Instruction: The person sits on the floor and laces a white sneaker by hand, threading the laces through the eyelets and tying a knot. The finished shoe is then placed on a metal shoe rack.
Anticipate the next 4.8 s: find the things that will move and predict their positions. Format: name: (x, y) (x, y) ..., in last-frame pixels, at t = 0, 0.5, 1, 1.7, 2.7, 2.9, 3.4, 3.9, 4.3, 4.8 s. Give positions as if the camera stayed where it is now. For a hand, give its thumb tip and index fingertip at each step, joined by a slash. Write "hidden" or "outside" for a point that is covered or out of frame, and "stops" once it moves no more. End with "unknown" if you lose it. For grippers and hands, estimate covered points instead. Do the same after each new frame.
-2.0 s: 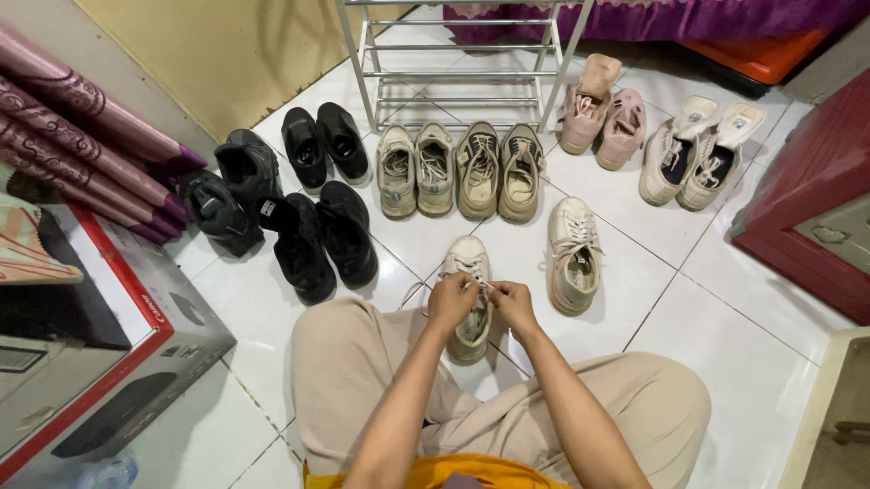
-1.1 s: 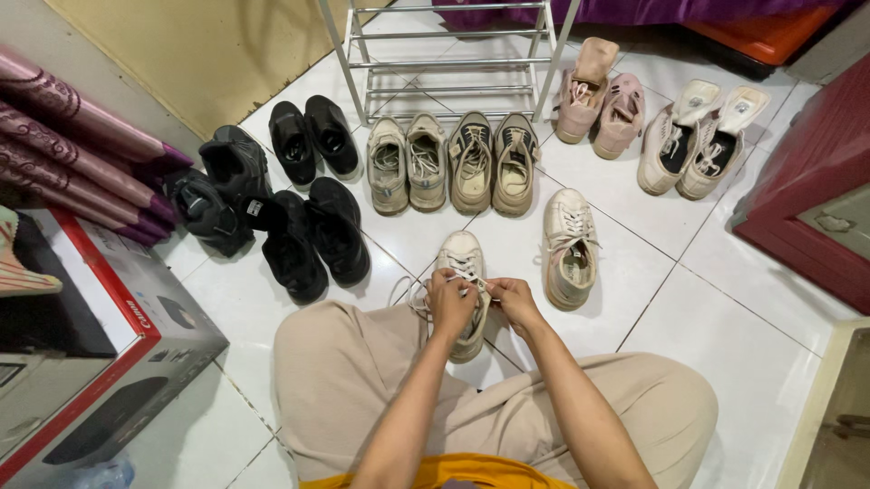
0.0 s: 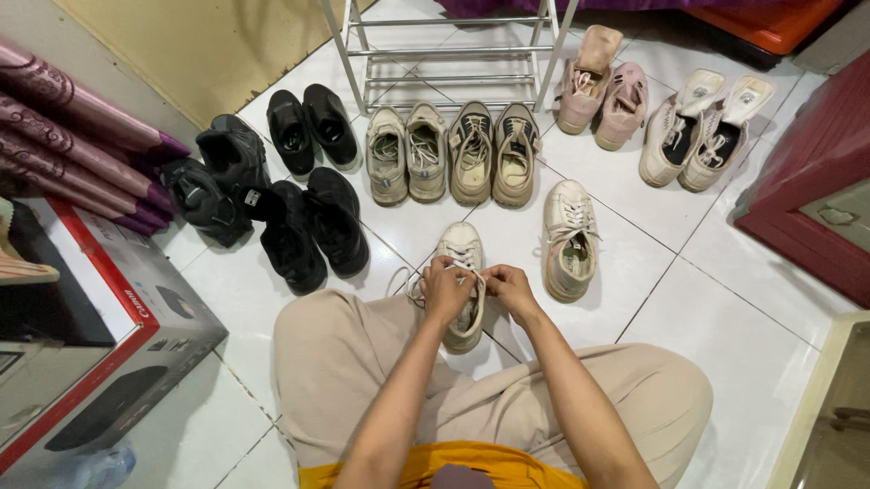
white shoelace: (459, 266) (469, 270) (478, 274) (470, 268) (472, 265) (473, 266) (476, 266) (475, 267) (470, 267) (456, 267)
left hand: (474, 279)/(469, 277) (459, 265)/(451, 265) (458, 254)/(452, 262) (453, 256)/(446, 261) (469, 263)/(461, 263) (469, 265)/(460, 267) (475, 262)/(466, 263) (472, 261)/(458, 268) (457, 277)/(443, 272) (443, 286)/(434, 283)
right hand: (485, 275)/(481, 277) (519, 273)/(520, 274) (544, 287)/(543, 278) (489, 281)/(490, 281) (485, 281)/(486, 279) (489, 278)/(486, 289) (487, 282)/(485, 280) (490, 285)/(496, 298) (494, 283)/(491, 276) (486, 283)/(490, 290)

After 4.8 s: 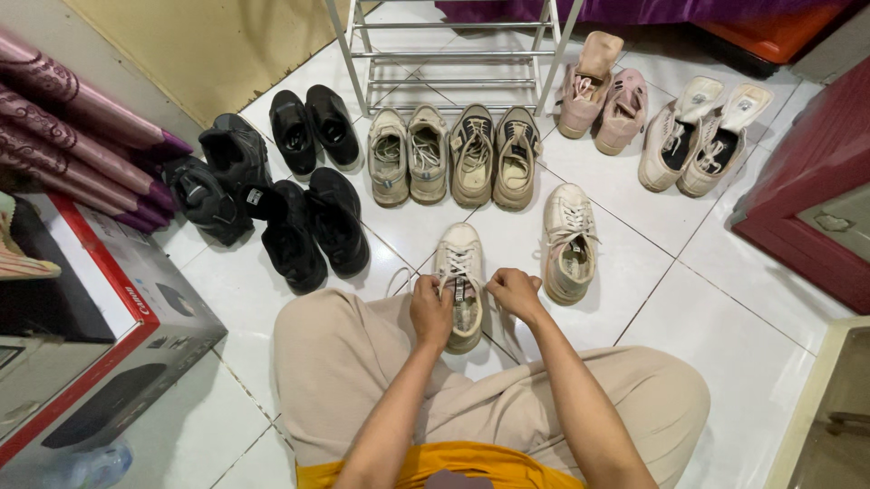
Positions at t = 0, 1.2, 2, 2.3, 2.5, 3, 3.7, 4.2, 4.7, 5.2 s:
white shoelace: (459, 268) (462, 269) (471, 272) (481, 271) (488, 270) (504, 269) (455, 264) stops
right hand: (490, 283)/(493, 291) (488, 277)/(490, 284) (529, 261)/(528, 269) (575, 250)/(570, 256) (606, 249)/(601, 253) (648, 234)/(652, 239) (477, 257)/(479, 253) (452, 285)/(455, 284) stops

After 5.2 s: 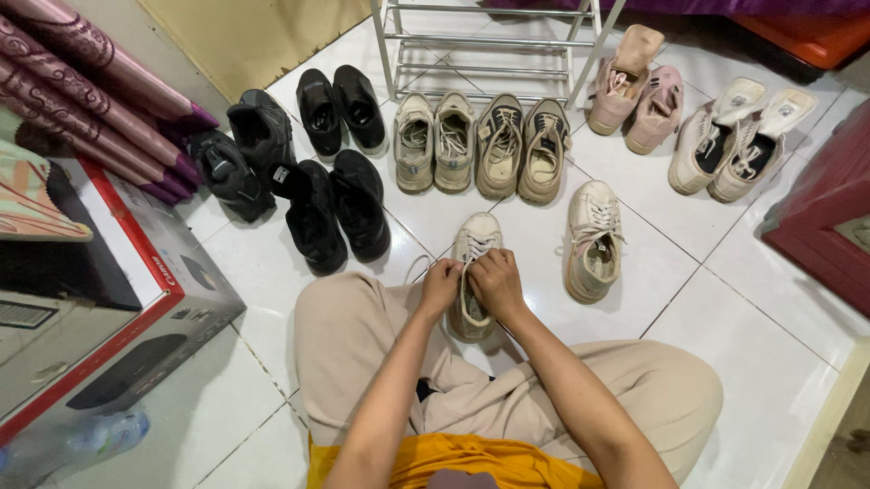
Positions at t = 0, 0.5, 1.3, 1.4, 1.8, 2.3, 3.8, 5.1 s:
white shoelace: (474, 251) (456, 259) (470, 253) (469, 254) (458, 262) (456, 265) (470, 261) (519, 233)
left hand: (459, 264)/(460, 267) (399, 244)/(403, 247) (463, 265)/(459, 265) (457, 263)/(451, 265) (418, 258)/(413, 263) (428, 283)/(417, 285) (457, 220)/(467, 228) (491, 233)/(491, 238)
right hand: (470, 273)/(473, 271) (481, 269)/(481, 265) (483, 268)/(481, 262) (483, 268)/(481, 260) (483, 271)/(490, 253) (484, 270)/(493, 260) (473, 271)/(484, 250) (592, 216)/(582, 214)

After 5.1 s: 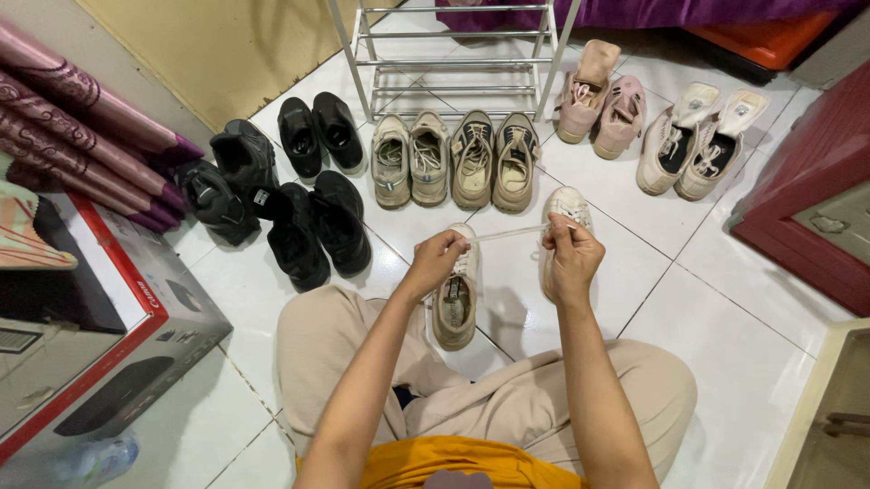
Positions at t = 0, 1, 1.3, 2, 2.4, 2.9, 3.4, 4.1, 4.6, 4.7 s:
white sneaker: (455, 287) (454, 288) (453, 284) (451, 271) (451, 264) stops
white shoelace: (489, 239) (457, 262) (455, 262) (454, 253) (454, 248) (459, 251) (476, 271) stops
left hand: (464, 241)/(465, 246) (461, 236)/(457, 237) (450, 256)/(446, 259) (463, 267)/(460, 269) (466, 265)/(460, 265) (469, 263)/(460, 263) (462, 268)/(455, 271) (461, 273)/(457, 274) (458, 268)/(458, 271) (460, 266)/(460, 267)
right hand: (555, 218)/(547, 217) (471, 269)/(474, 264) (468, 279)/(469, 278) (474, 268)/(466, 272) (477, 269)/(469, 271) (492, 268)/(488, 273) (563, 275)/(551, 267) (585, 269)/(580, 268) (605, 273)/(602, 274) (609, 274)/(607, 274)

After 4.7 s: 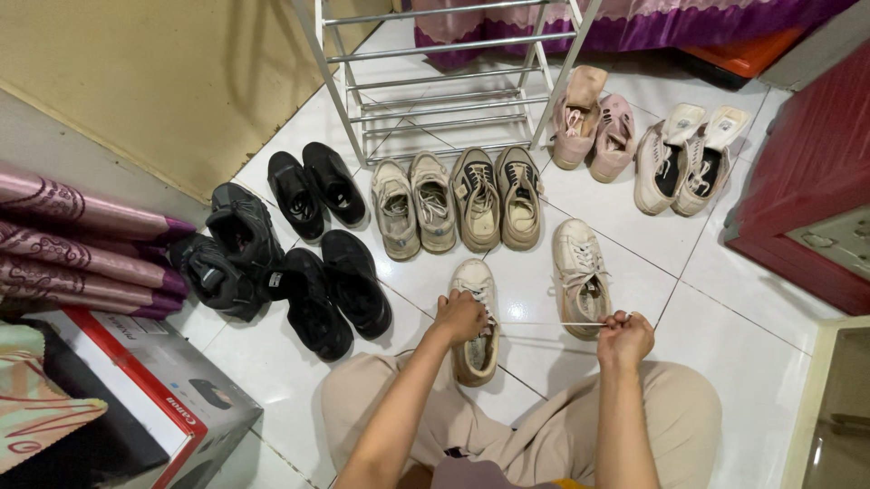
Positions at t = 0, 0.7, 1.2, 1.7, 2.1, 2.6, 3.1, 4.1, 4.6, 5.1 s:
white shoelace: (502, 318) (498, 316) (474, 306) (475, 307) (474, 310) (474, 311) (474, 315) (473, 318) (472, 316) (474, 307)
left hand: (483, 324)/(482, 323) (479, 331)/(464, 314) (465, 331)/(457, 320) (469, 334)/(461, 320) (467, 339)/(462, 318) (473, 333)/(471, 329) (462, 331)/(459, 322) (454, 330)/(454, 333) (459, 311)/(462, 309) (483, 315)/(487, 316)
right hand: (633, 314)/(631, 315) (613, 309)/(624, 304) (494, 331)/(499, 323) (487, 350)/(487, 329) (488, 331)/(488, 325) (496, 339)/(494, 318) (499, 332)/(499, 330) (506, 327)/(505, 337) (488, 316)/(487, 318) (479, 312)/(476, 309)

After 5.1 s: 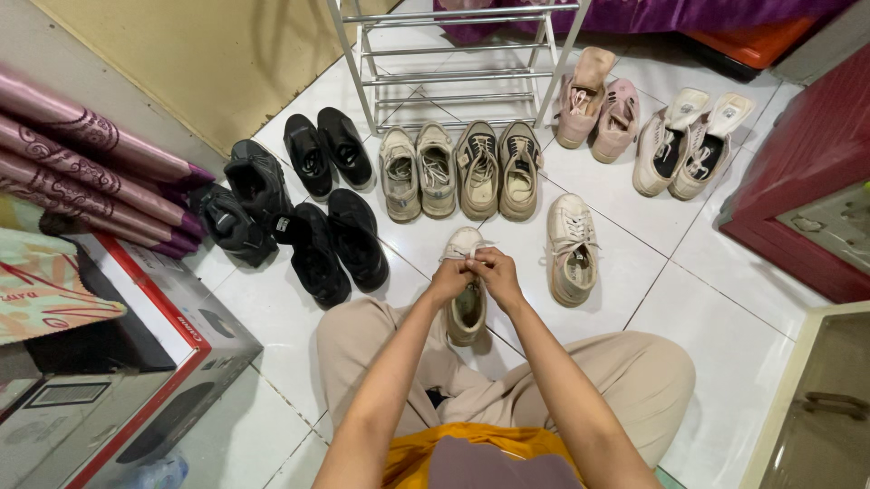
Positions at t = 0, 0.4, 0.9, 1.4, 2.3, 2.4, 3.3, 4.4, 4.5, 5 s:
left hand: (477, 269)/(481, 271) (469, 257)/(468, 271) (463, 261)/(458, 246) (460, 272)/(466, 267) (407, 241)/(400, 249) (424, 250)/(415, 246) (454, 271)/(450, 270) (448, 281)/(448, 284) (449, 279)/(450, 283) (459, 256)/(462, 264)
right hand: (472, 262)/(470, 261) (474, 267)/(472, 253) (473, 274)/(468, 263) (481, 271)/(476, 276) (477, 269)/(474, 273) (476, 269)/(474, 273) (487, 273)/(483, 273) (493, 288)/(489, 271) (487, 287)/(483, 272) (486, 282)/(485, 280)

